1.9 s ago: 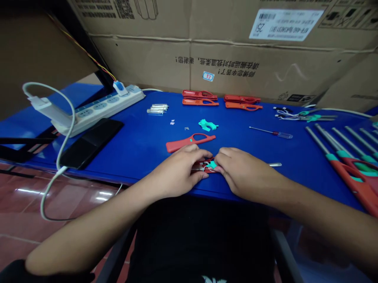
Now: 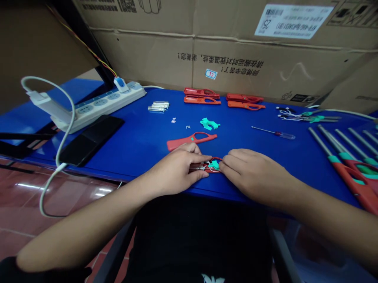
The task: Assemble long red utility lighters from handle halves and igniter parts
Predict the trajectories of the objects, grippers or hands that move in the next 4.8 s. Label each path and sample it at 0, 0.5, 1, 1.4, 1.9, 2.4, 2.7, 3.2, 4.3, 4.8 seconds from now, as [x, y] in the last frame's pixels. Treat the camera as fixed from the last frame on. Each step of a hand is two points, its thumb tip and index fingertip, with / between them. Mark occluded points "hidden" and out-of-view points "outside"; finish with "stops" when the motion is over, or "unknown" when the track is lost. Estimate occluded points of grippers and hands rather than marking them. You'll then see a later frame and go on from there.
left hand: [208, 173]/[217, 161] [207, 174]/[217, 160] [208, 174]/[217, 159] [207, 174]/[214, 158] [206, 175]/[214, 157] [207, 179]/[203, 171] [196, 175]/[204, 168] [188, 182]/[203, 168] [196, 177]/[204, 156] [204, 174]/[210, 160]
right hand: [226, 171]/[221, 172] [224, 169]/[223, 170] [225, 170]/[228, 174] [222, 171]/[228, 176] [221, 168]/[221, 176] [222, 171]/[221, 170] [222, 172]/[217, 172] [222, 173]/[221, 174] [223, 169]/[220, 168] [224, 170]/[226, 173]

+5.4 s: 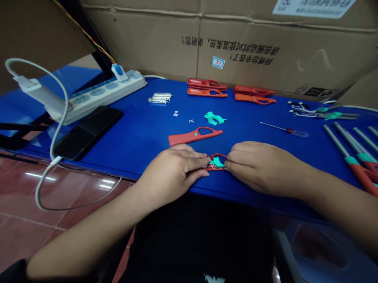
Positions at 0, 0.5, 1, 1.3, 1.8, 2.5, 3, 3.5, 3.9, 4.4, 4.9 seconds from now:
left hand: [211, 175]/[217, 163] [210, 174]/[217, 161] [210, 175]/[216, 162] [208, 174]/[213, 162] [206, 174]/[212, 163] [206, 174]/[212, 164] [206, 174]/[214, 163] [206, 173]/[211, 163] [207, 176]/[212, 160] [201, 170]/[207, 162] [198, 168]/[204, 161]
right hand: [231, 169]/[229, 171] [228, 171]/[228, 172] [223, 166]/[221, 172] [225, 167]/[226, 177] [225, 168]/[221, 173] [216, 164]/[226, 170] [222, 167]/[216, 163] [219, 168]/[217, 167] [219, 168]/[224, 163] [219, 161]/[218, 169] [216, 161]/[216, 166]

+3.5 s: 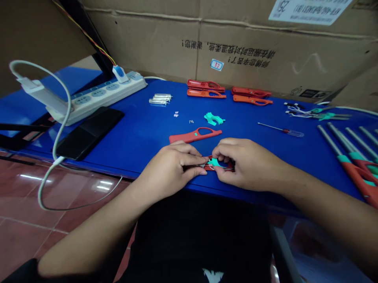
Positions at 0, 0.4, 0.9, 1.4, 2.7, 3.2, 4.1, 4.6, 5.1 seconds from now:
green plastic trigger: [215, 162] [215, 160] [213, 158] [212, 157] [220, 146] stops
left hand: [206, 172]/[211, 162] [207, 175]/[212, 159] [201, 169]/[207, 161] [199, 166]/[205, 160] [197, 167]/[211, 164] [197, 173]/[215, 173] [199, 173]/[215, 177] [197, 174]/[215, 180] [203, 174]/[214, 175]
right hand: [219, 167]/[217, 166] [219, 166]/[223, 162] [219, 160]/[218, 168] [216, 160]/[216, 165] [227, 166]/[221, 164] [223, 172]/[217, 173] [225, 180]/[218, 182] [226, 177]/[221, 180] [227, 178]/[221, 178]

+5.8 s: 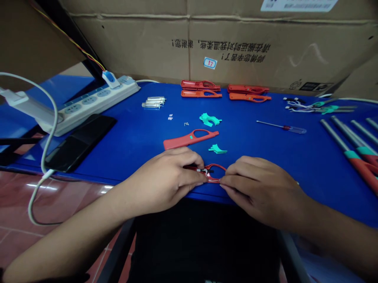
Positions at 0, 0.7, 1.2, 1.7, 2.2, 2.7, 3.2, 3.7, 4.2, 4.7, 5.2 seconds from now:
left hand: [202, 183]/[211, 182] [204, 191]/[212, 185] stops
right hand: [226, 186]/[220, 186] [228, 184]/[222, 185] [218, 183]/[216, 188] [228, 184]/[224, 184] [235, 186]/[228, 187] [240, 184]/[235, 182] [237, 185]/[231, 185] [229, 185]/[224, 186] [228, 186]/[223, 186] [225, 186]/[218, 191] [224, 187]/[221, 186]

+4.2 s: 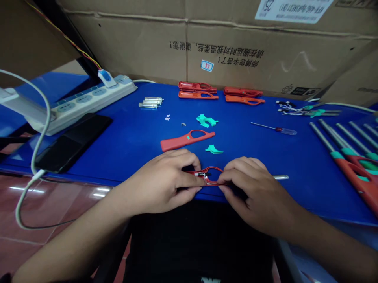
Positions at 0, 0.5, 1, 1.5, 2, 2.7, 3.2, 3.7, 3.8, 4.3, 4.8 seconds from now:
open red lighter body with igniter and metal nozzle: [204, 177] [205, 178] [204, 177] [204, 178] [203, 178] [200, 182] [199, 183] [199, 179] stops
left hand: [199, 189]/[210, 187] [199, 188]/[207, 189] [199, 189]/[210, 186] [198, 187]/[204, 189] [186, 181]/[192, 181] [184, 188]/[191, 180] [185, 186]/[192, 181] [187, 180]/[195, 179] [189, 180]/[194, 175] [181, 174]/[184, 166] [194, 173]/[201, 169]
right hand: [224, 185]/[219, 185] [222, 185]/[215, 190] [220, 186]/[217, 186] [220, 187]/[213, 188] [220, 187]/[213, 188] [206, 185]/[202, 187] [204, 183]/[207, 187] [200, 175]/[202, 173] [199, 174]/[201, 172] [209, 156]/[210, 159] [217, 156]/[215, 152]

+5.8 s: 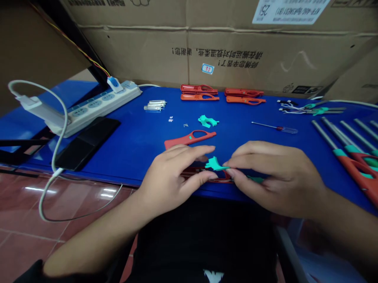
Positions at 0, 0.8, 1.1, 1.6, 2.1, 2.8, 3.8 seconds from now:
green plastic trigger: [214, 164] [217, 170] [214, 173] [213, 174] stops
left hand: [215, 177]/[215, 152] [206, 187]/[209, 176] [202, 182]/[210, 180] [201, 181]/[209, 182] [201, 182]/[211, 181] [195, 185]/[209, 180] [191, 187]/[208, 181]
right hand: [233, 169]/[224, 173] [231, 176]/[228, 178] [229, 180]/[225, 182] [226, 178]/[224, 184] [225, 177]/[222, 183] [226, 177]/[225, 185] [226, 178]/[226, 188]

